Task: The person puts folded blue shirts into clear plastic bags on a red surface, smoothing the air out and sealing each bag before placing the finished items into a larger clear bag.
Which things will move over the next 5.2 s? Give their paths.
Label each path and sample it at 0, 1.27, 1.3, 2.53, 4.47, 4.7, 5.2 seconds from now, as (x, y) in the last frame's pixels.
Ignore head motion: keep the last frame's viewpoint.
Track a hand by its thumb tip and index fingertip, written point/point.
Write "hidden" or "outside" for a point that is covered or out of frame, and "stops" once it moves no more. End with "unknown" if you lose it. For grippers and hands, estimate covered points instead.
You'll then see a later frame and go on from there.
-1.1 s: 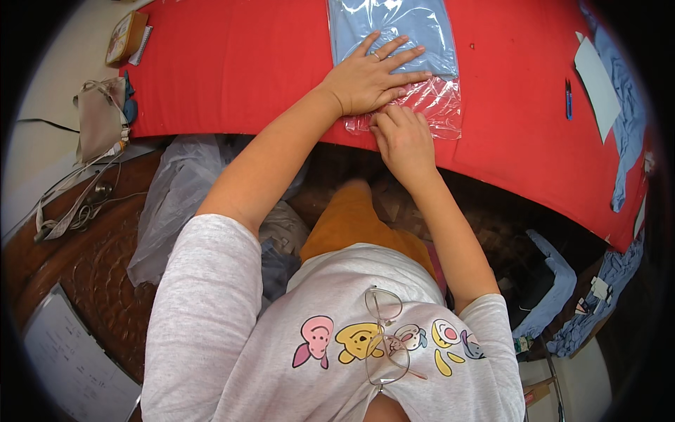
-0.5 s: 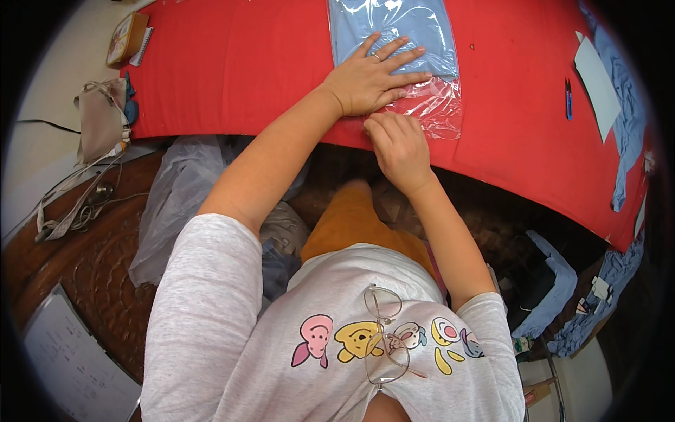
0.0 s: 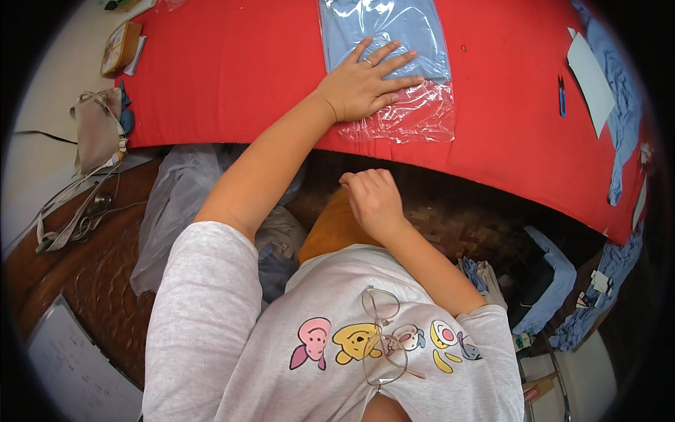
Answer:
folded blue shirt in clear plastic bag: (385, 44) hidden hidden (379, 50) (376, 49) (376, 45) (373, 37)
right hand: (349, 187)/(346, 181) (375, 183)/(374, 173) (380, 175)/(381, 166) (452, 158)/(433, 124) (436, 75)/(440, 81) (440, 72)/(449, 79) (380, 79)/(399, 45)

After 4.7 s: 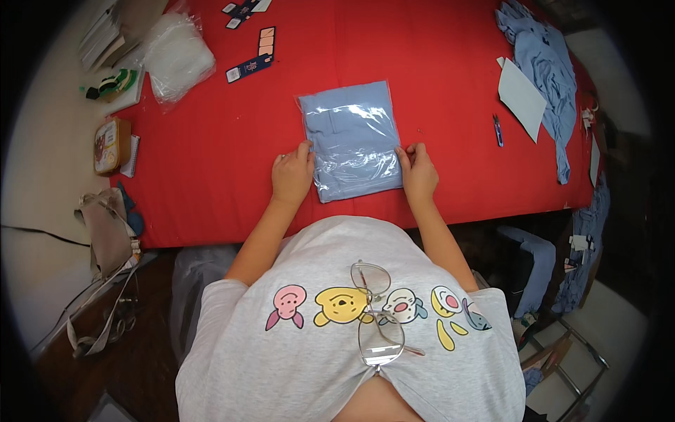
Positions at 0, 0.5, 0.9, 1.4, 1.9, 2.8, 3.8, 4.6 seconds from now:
folded blue shirt in clear plastic bag: (352, 140) (349, 134) (349, 137) (351, 138) (352, 133) (343, 159) (340, 184) (316, 201)
left hand: (310, 156)/(308, 148) (358, 150)/(364, 126) (351, 149)/(354, 122) (361, 140)/(360, 107) (353, 136)/(352, 102) (276, 170)/(267, 147) (339, 240)/(328, 217) (301, 288)/(288, 247)
right hand: (402, 151)/(410, 153) (360, 168)/(369, 137) (366, 169)/(381, 133) (351, 156)/(362, 120) (348, 151)/(360, 115) (399, 194)/(388, 184) (357, 110)/(338, 102) (339, 156)/(318, 149)

